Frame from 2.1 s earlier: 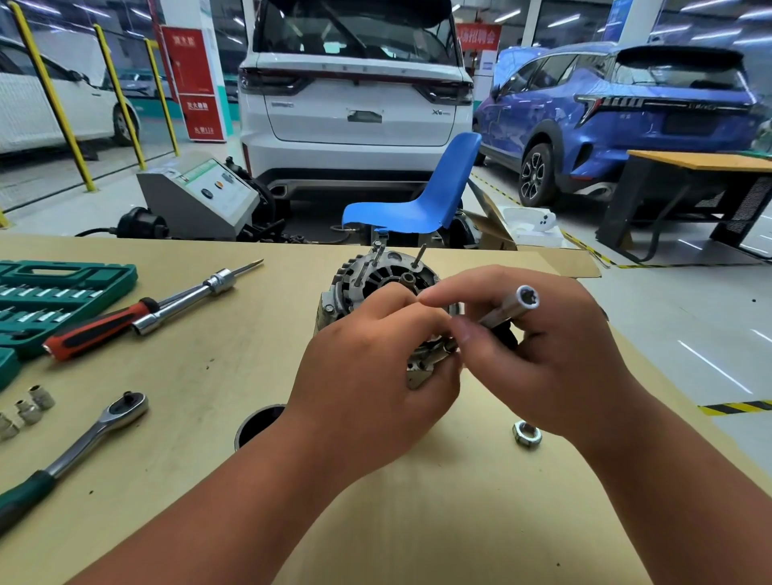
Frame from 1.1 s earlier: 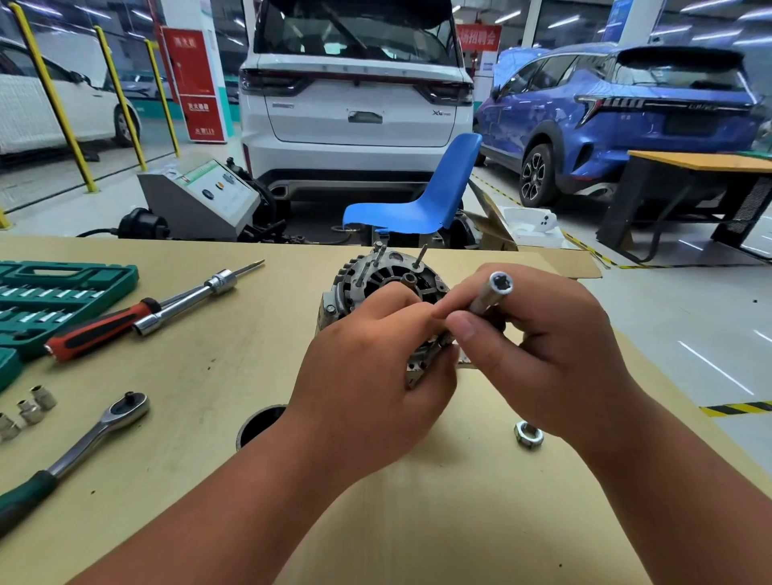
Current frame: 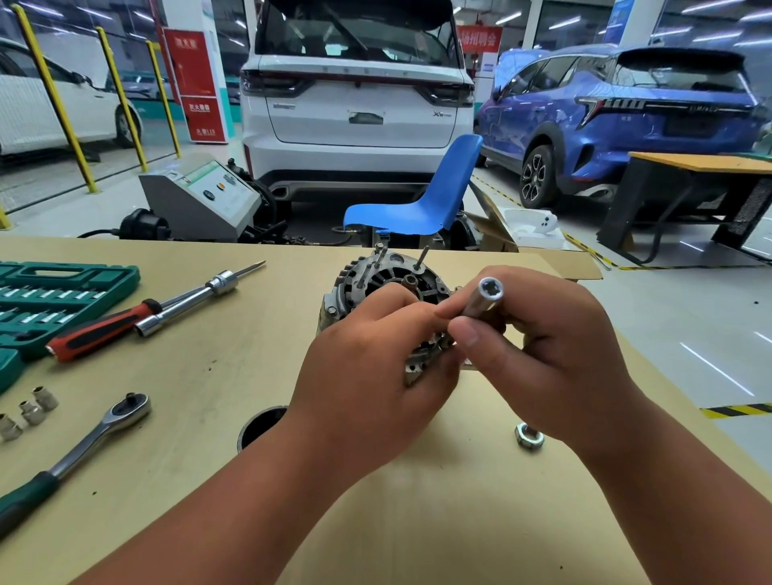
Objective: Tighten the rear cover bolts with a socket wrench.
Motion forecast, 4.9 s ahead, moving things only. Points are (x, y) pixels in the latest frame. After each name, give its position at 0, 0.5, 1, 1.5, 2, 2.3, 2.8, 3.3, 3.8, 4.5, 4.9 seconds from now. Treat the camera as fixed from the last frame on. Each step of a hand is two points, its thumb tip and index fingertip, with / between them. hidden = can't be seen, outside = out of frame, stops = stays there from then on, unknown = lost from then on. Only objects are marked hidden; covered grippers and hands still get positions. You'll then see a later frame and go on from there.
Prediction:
silver socket extension bar: (472, 312) (473, 319) (474, 317) (467, 316) (465, 314) (470, 312) (476, 313) (486, 311) (485, 312) (465, 310) (457, 306)
left hand: (452, 340)/(451, 330) (451, 340)/(448, 337) (453, 338)/(450, 331) (453, 339)/(453, 345) (447, 338)/(446, 344) (449, 337)/(443, 339) (454, 340)/(450, 328) (454, 340)/(433, 334) (451, 347)/(450, 336) (444, 338)/(438, 335) (445, 338)/(437, 337)

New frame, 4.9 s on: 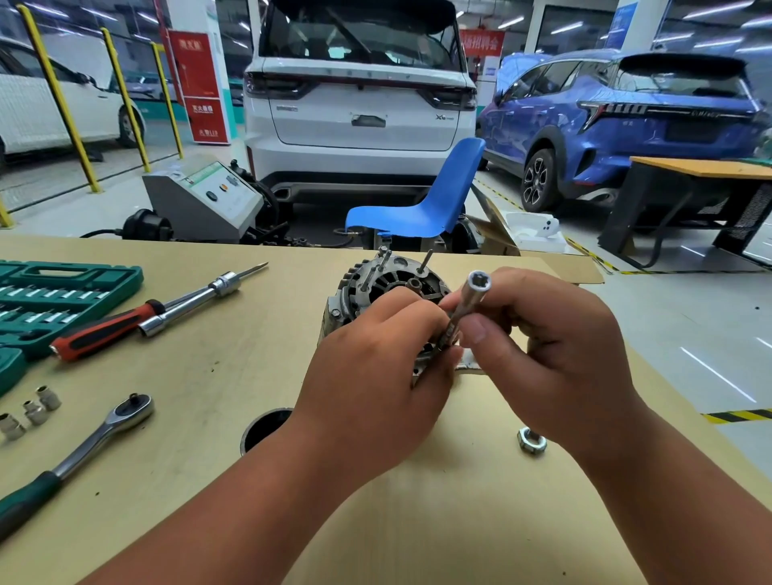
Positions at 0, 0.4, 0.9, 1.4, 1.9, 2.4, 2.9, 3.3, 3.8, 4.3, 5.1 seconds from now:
silver socket extension bar: (462, 310) (480, 311) (495, 317) (485, 324) (489, 321) (488, 328) (492, 329) (486, 327) (484, 325) (486, 327) (487, 319)
left hand: (449, 342)/(442, 341) (458, 339)/(448, 343) (464, 348)/(454, 337) (456, 348)/(452, 340) (460, 345)/(456, 338) stops
right hand: (468, 310)/(450, 305) (467, 314)/(471, 307) (467, 304)/(483, 321) (487, 306)/(472, 317) (498, 296)/(477, 288) (510, 282)/(485, 282) (519, 279)/(484, 272) (509, 279)/(495, 285) (512, 282)/(492, 281) (516, 279)/(485, 273) (519, 274)/(491, 266)

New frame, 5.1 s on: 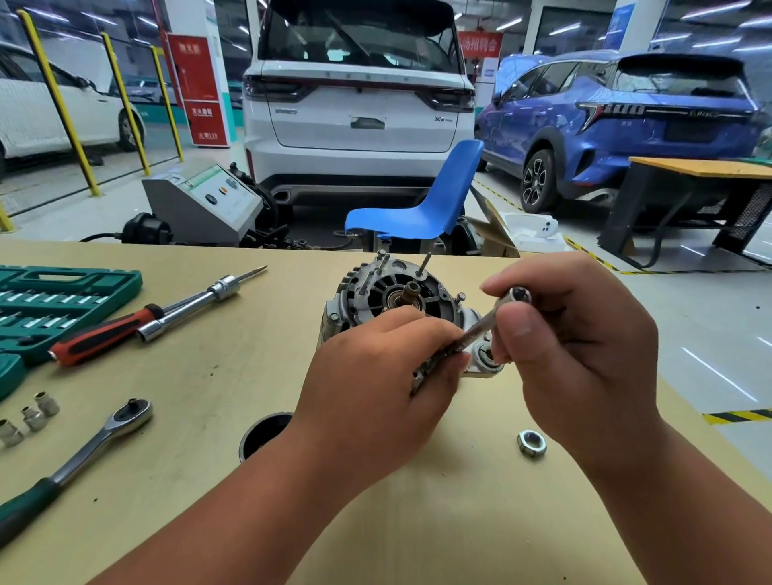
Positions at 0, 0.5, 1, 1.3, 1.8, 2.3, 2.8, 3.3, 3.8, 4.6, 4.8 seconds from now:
right hand: (516, 279)/(488, 270) (520, 274)/(483, 271) (528, 274)/(481, 273) (522, 278)/(484, 277) (514, 277)/(488, 287) (520, 281)/(480, 277) (528, 279)/(482, 273) (518, 282)/(482, 293) (526, 274)/(485, 284) stops

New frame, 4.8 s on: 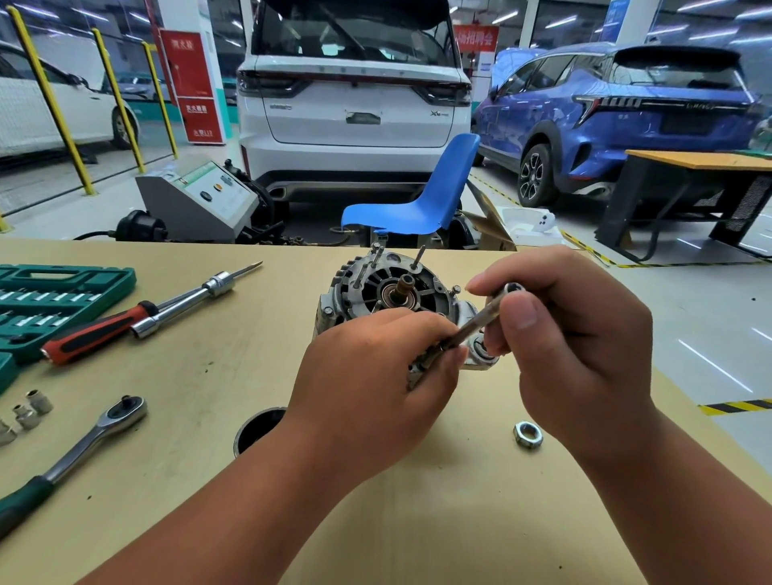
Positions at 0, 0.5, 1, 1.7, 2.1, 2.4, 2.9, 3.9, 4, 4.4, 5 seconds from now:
right hand: (515, 265)/(471, 274) (507, 263)/(481, 278) (511, 264)/(484, 271) (510, 270)/(477, 259) (508, 263)/(481, 269) (509, 272)/(477, 256) (504, 269)/(470, 266) (498, 268)/(489, 280) (497, 269)/(492, 283) (506, 270)/(480, 255) (500, 270)/(473, 264)

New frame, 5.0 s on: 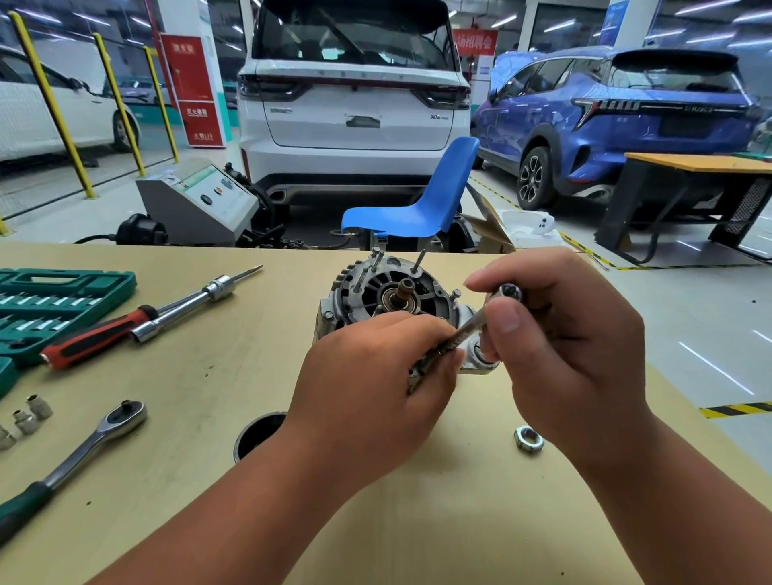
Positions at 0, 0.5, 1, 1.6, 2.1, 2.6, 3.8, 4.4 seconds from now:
silver socket extension bar: (476, 321) (476, 320) (476, 320) (477, 321) (471, 322) (466, 320) (460, 320) (466, 324)
right hand: (500, 275)/(473, 268) (500, 273)/(470, 268) (501, 273)/(471, 265) (491, 284)/(465, 281) (480, 279)/(474, 281) (472, 296)/(475, 288) (485, 291)/(453, 259) (479, 284)/(478, 280)

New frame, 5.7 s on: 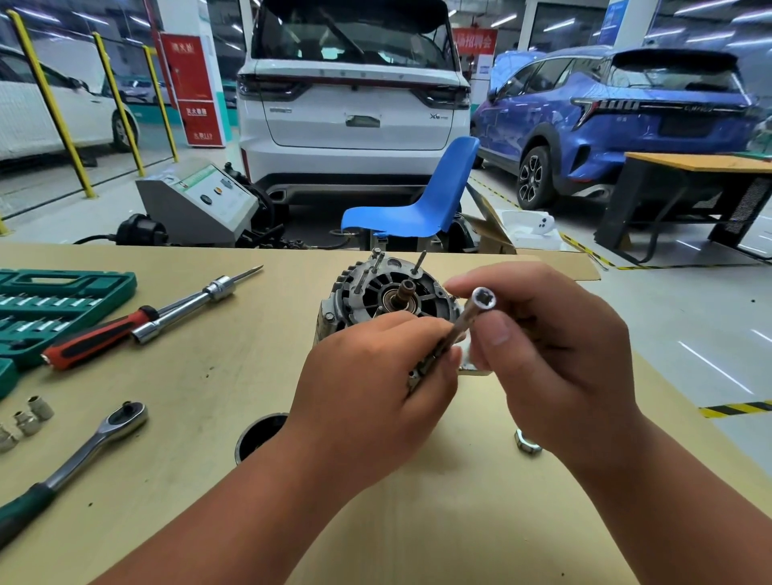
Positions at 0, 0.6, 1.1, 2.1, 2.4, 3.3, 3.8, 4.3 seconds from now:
right hand: (479, 302)/(449, 284) (475, 301)/(465, 281) (477, 299)/(463, 281) (474, 299)/(464, 279) (471, 303)/(455, 275) (466, 306)/(468, 302) (476, 311)/(450, 280) (475, 306)/(452, 288)

